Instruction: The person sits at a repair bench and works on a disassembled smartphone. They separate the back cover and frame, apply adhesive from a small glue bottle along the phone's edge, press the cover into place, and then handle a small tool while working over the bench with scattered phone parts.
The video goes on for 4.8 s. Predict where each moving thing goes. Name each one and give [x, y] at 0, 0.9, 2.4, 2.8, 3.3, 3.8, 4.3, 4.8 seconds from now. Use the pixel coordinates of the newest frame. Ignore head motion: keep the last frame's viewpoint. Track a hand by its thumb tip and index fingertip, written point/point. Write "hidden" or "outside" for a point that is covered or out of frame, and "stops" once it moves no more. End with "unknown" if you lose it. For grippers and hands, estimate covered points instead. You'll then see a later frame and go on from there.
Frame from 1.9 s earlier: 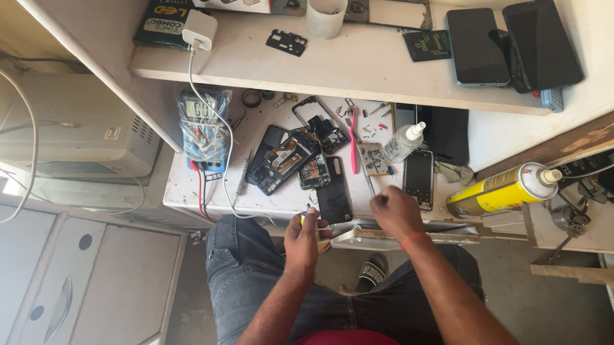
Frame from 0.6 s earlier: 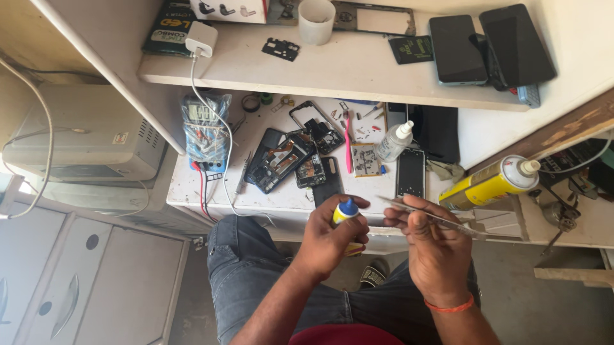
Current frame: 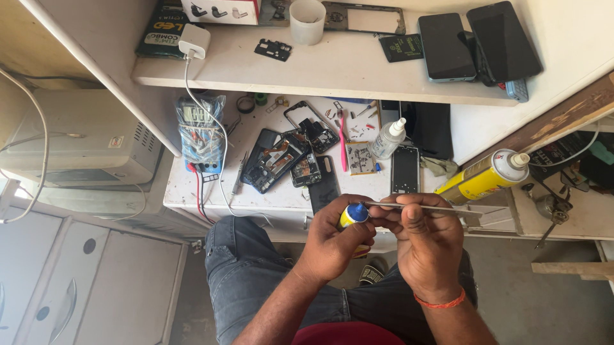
yellow glue tube with blue nozzle: [352, 219] [354, 225] [347, 233] [348, 233] [347, 230] [348, 225] [335, 223] [344, 224]
metal tweezers: [422, 207] [418, 204] [409, 213] [410, 214] [409, 214] [406, 212] [395, 211] [398, 213]
left hand: [369, 226]/[373, 210] [365, 231]/[375, 211] [355, 239]/[371, 230] [355, 238]/[369, 229] [357, 235]/[366, 226] [359, 226]/[357, 212] [345, 226]/[343, 216] [356, 230]/[359, 222]
right hand: [413, 210]/[402, 199] [410, 207]/[398, 200] [401, 216]/[393, 207] [395, 217]/[388, 210] [396, 217]/[388, 211] [397, 212]/[387, 210] [396, 211]/[386, 211] [394, 212]/[383, 208]

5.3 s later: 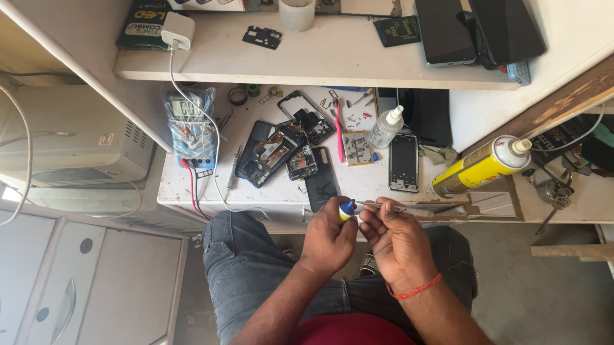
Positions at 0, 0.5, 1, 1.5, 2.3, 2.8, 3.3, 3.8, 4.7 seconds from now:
yellow glue tube with blue nozzle: [345, 214] [345, 214] [354, 219] [342, 214] [320, 209] [323, 211] [325, 211] [325, 210] [337, 221]
metal tweezers: [389, 206] [383, 213] [399, 209] [415, 197] [386, 215] [380, 228] [375, 247] [411, 228] [398, 211]
left hand: [351, 219]/[348, 202] [346, 221]/[344, 196] [350, 226]/[350, 204] [349, 217]/[348, 204] [332, 208]/[330, 201] [335, 209]/[332, 202] [336, 210]/[335, 204] [336, 211]/[334, 203] [327, 212]/[351, 213]
right hand: [389, 203]/[382, 201] [385, 207]/[379, 206] [399, 200]/[394, 196] [414, 190]/[407, 187] [379, 212]/[379, 199] [372, 222]/[374, 218] [366, 238]/[377, 241] [400, 204]/[379, 209] [377, 213]/[372, 203]

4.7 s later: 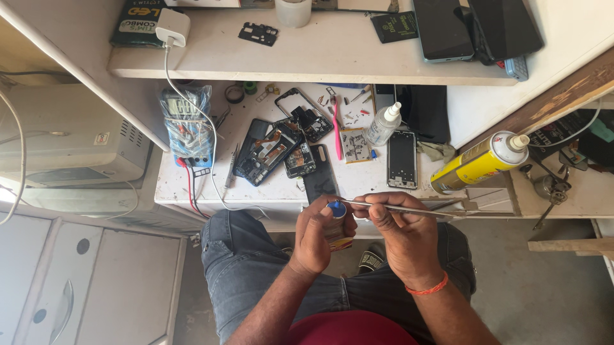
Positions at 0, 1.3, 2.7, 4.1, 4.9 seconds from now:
metal tweezers: [396, 208] [406, 209] [401, 206] [411, 205] [402, 207]
left hand: [326, 210]/[350, 210] [336, 226]/[347, 215] [343, 229]/[347, 210] [338, 225]/[340, 212] [341, 230]/[342, 215]
right hand: [376, 210]/[371, 200] [397, 212]/[390, 204] [393, 210]/[385, 207] [395, 212]/[385, 212] [393, 210]/[383, 207]

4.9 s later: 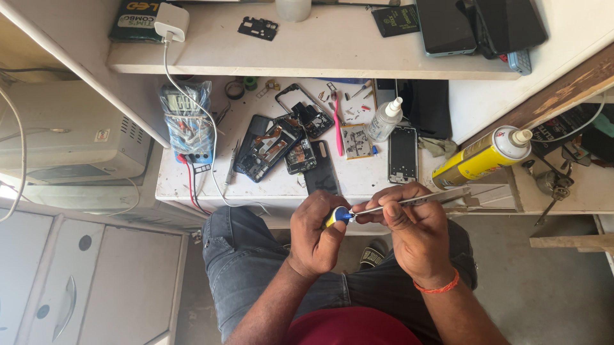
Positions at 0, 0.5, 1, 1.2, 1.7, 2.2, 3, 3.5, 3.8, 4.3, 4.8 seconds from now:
yellow glue tube with blue nozzle: [336, 218] [340, 220] [347, 219] [346, 220] [348, 219] [351, 223] [351, 229] [350, 227] [352, 229] [350, 221] [344, 211]
metal tweezers: [403, 202] [405, 202] [406, 199] [405, 199] [405, 199] [407, 199] [406, 202] [401, 198] [397, 198] [404, 199] [379, 211]
left hand: [342, 225]/[343, 211] [342, 224]/[348, 214] [342, 215]/[359, 213] [342, 215]/[359, 213] [342, 213]/[358, 212] [343, 215]/[362, 221] [347, 226]/[364, 224] [344, 222]/[360, 220] [346, 223]/[358, 219] [349, 223]/[357, 217] [348, 217]/[349, 202]
right hand: [394, 206]/[384, 202] [393, 206]/[386, 205] [400, 203]/[392, 199] [397, 202]/[390, 198] [395, 203]/[389, 197] [395, 204]/[388, 199] [397, 207]/[389, 206] [394, 204]/[385, 204] [387, 205]/[382, 209] [400, 203]/[391, 205] [369, 214]/[364, 202]

